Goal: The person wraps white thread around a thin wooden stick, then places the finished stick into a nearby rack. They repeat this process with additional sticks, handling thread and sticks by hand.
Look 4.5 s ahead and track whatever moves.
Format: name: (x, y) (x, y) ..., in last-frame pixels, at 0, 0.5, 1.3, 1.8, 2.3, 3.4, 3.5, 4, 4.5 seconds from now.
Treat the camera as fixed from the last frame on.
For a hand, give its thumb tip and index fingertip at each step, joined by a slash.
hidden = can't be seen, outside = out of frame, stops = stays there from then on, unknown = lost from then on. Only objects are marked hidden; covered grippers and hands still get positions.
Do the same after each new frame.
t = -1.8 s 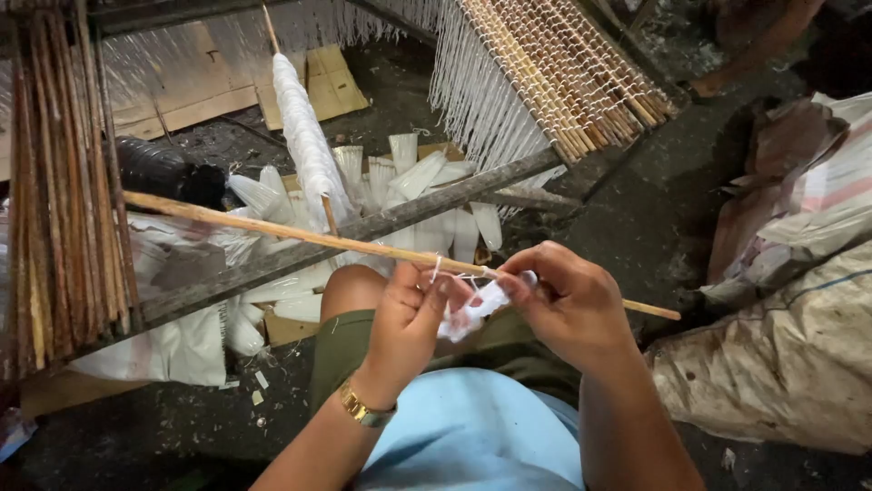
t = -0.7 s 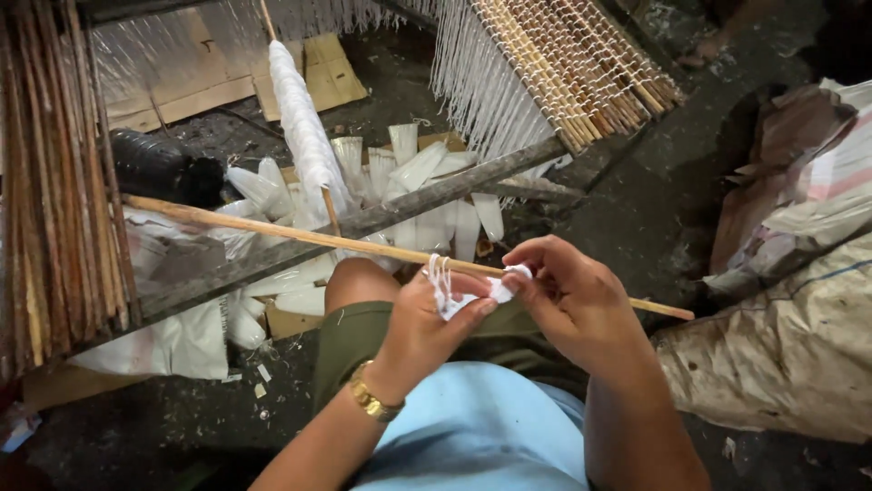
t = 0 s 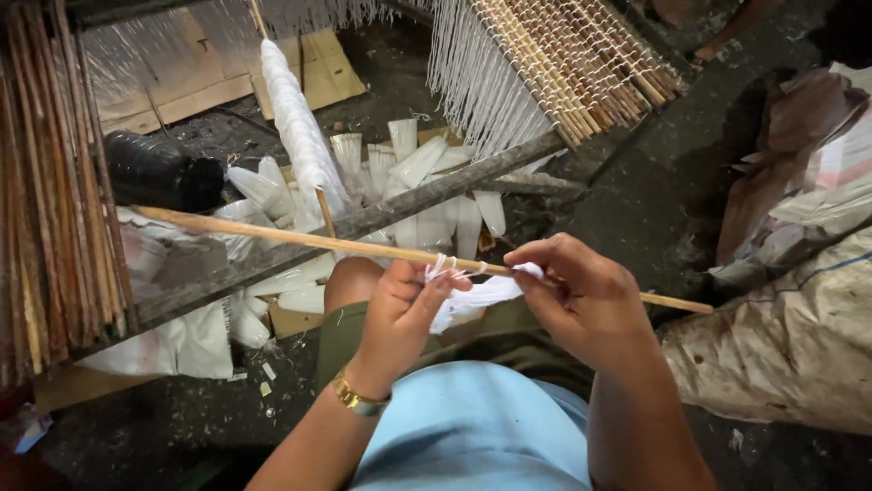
thin wooden stick: (422, 258) (447, 261) (476, 246) (495, 213) (511, 179) (353, 253) (347, 253) (340, 257) (331, 246)
bundle of white threads: (482, 293) (484, 292) (479, 279) (530, 266) (591, 261) (491, 292) stops
left hand: (449, 277)/(454, 275) (406, 274)/(410, 274) (267, 242)/(277, 248) (280, 246)/(308, 276) (408, 280)/(411, 287) (421, 281)/(432, 272) (464, 294)/(480, 277) (470, 298)/(481, 296) (464, 292)/(477, 286)
right hand: (522, 279)/(509, 260) (519, 274)/(509, 261) (539, 262)/(533, 256) (584, 238)/(581, 222) (646, 216)/(641, 198) (532, 274)/(525, 272) (523, 276)/(517, 272) (513, 283)/(510, 274) (516, 276)/(512, 269)

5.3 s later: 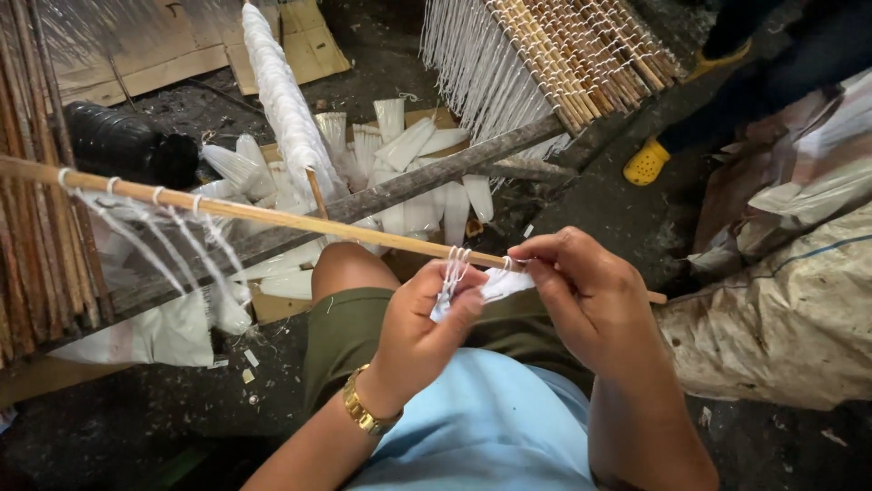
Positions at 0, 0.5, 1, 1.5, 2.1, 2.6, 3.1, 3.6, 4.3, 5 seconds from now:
thin wooden stick: (320, 226) (334, 227) (354, 227) (331, 215) (418, 211) (420, 188) (420, 155) (257, 207) (265, 198) (249, 199)
bundle of white threads: (490, 286) (487, 290) (487, 294) (500, 285) (506, 267) (529, 265) (573, 252) (512, 294) (515, 283) (516, 288)
left hand: (475, 297)/(481, 286) (438, 277)/(449, 264) (429, 271)/(414, 270) (414, 254)/(419, 284) (281, 224)/(299, 244) (295, 226)/(323, 258) (427, 303)/(432, 279) (464, 252)/(488, 238) (471, 265)/(490, 265) (498, 271)/(511, 271)
right hand: (537, 261)/(514, 257) (513, 268)/(525, 266) (525, 263)/(539, 264) (518, 262)/(532, 260) (561, 244)/(570, 243) (578, 227)/(592, 221) (620, 213)/(634, 206) (583, 260)/(561, 252) (555, 260)/(549, 254) (551, 263)/(538, 260)

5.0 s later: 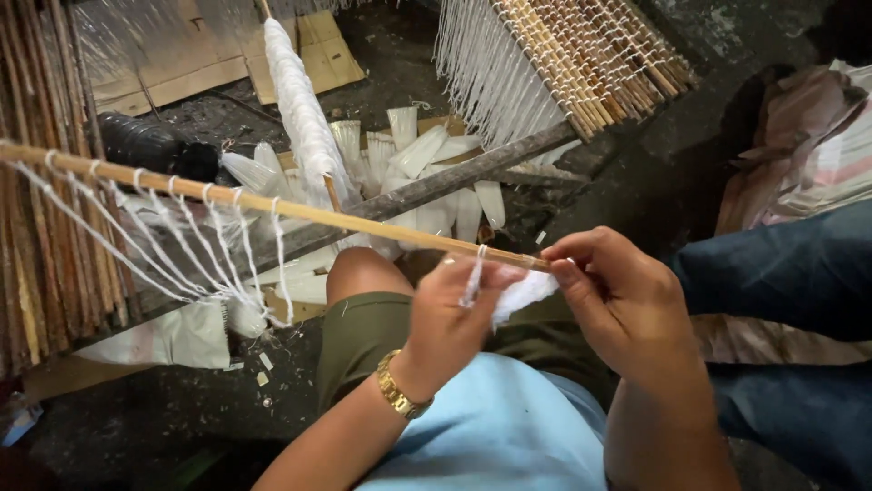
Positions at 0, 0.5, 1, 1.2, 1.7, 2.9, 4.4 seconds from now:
thin wooden stick: (266, 205) (269, 199) (266, 202) (265, 204) (272, 193) (340, 180) (263, 177)
bundle of white threads: (526, 291) (519, 285) (512, 288) (521, 288) (513, 290) (541, 274) (528, 281)
left hand: (508, 274)/(521, 274) (482, 268)/(500, 267) (515, 302)/(485, 278) (518, 292)/(529, 280) (430, 250)/(443, 250) (354, 213)/(375, 234) (551, 294)/(536, 266)
right hand: (560, 266)/(548, 263) (557, 266)/(551, 260) (553, 265)/(545, 262) (528, 274)/(548, 264) (557, 266)/(567, 265) (596, 242)/(606, 239) (592, 253)/(576, 243)

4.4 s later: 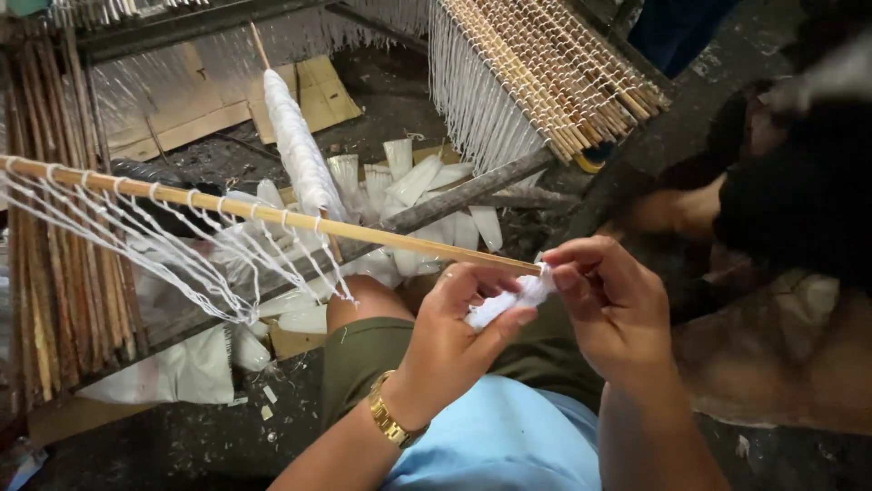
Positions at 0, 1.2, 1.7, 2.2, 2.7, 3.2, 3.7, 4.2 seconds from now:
bundle of white threads: (507, 300) (520, 297) (513, 305) (515, 302) (517, 313) (531, 301) (516, 309) (513, 311)
left hand: (528, 311)/(514, 286) (519, 293)/(510, 261) (537, 313)/(527, 291) (488, 286)/(492, 291) (455, 275)/(473, 270) (521, 306)/(529, 299) (422, 272)/(435, 272) (454, 278)/(444, 269)
right hand: (563, 271)/(550, 263) (542, 271)/(541, 263) (555, 277)/(536, 263) (545, 283)/(529, 262) (544, 279)/(535, 260) (524, 288)/(530, 279) (544, 278)/(543, 269) (547, 278)/(545, 269)

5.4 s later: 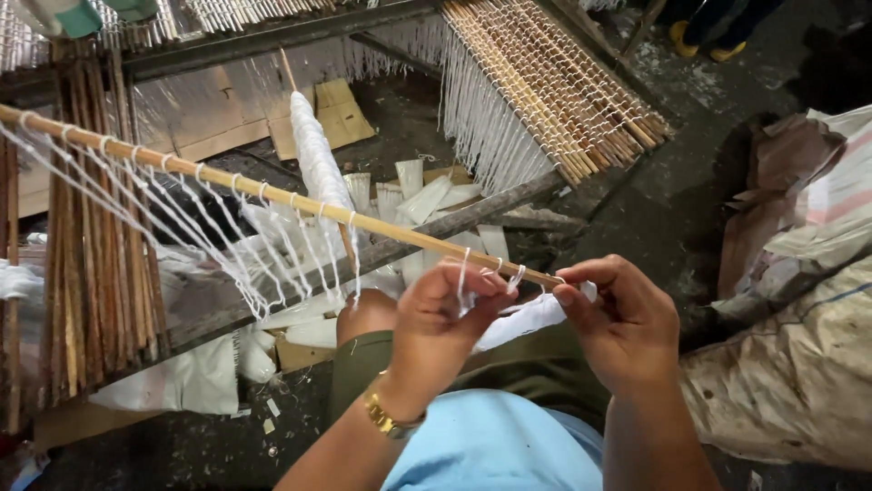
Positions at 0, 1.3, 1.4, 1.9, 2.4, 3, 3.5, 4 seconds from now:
thin wooden stick: (272, 194) (342, 159) (358, 158) (287, 189) (289, 222) (284, 218) (294, 206) (296, 197)
bundle of white threads: (526, 316) (571, 297) (587, 300) (564, 299) (526, 322) (536, 311) (529, 312) (545, 308)
left hand: (513, 302)/(489, 293) (373, 275)/(391, 299) (372, 299)/(391, 327) (525, 335)/(524, 327) (555, 323)/(549, 310) (518, 303)/(521, 297) (496, 296)/(498, 289) (520, 329)/(528, 303)
right hand: (558, 281)/(560, 276) (624, 245)/(629, 245) (638, 238)/(647, 236) (633, 267)/(600, 257) (568, 294)/(556, 283) (565, 296)/(555, 284) (573, 290)/(560, 278) (554, 293)/(555, 279)

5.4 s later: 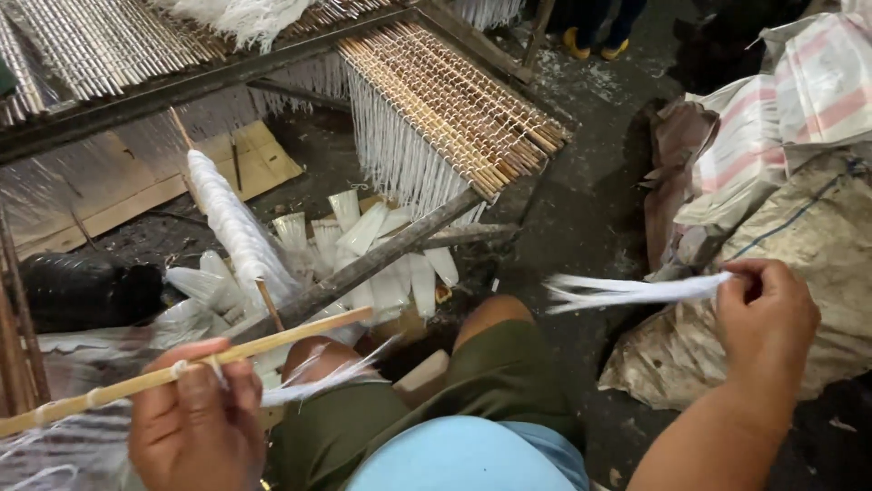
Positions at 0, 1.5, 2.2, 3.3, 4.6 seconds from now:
thin wooden stick: (95, 398) (131, 360) (132, 339) outside (380, 117)
bundle of white threads: (647, 291) (475, 398) stops
left hand: (196, 361)/(217, 351) (389, 351)/(404, 348) (369, 357)/(387, 351) (383, 393)/(378, 402) (383, 385)/(376, 397)
right hand: (739, 284)/(730, 271) (435, 338)/(443, 333) (453, 331)/(437, 324) outside (460, 188)/(447, 173)

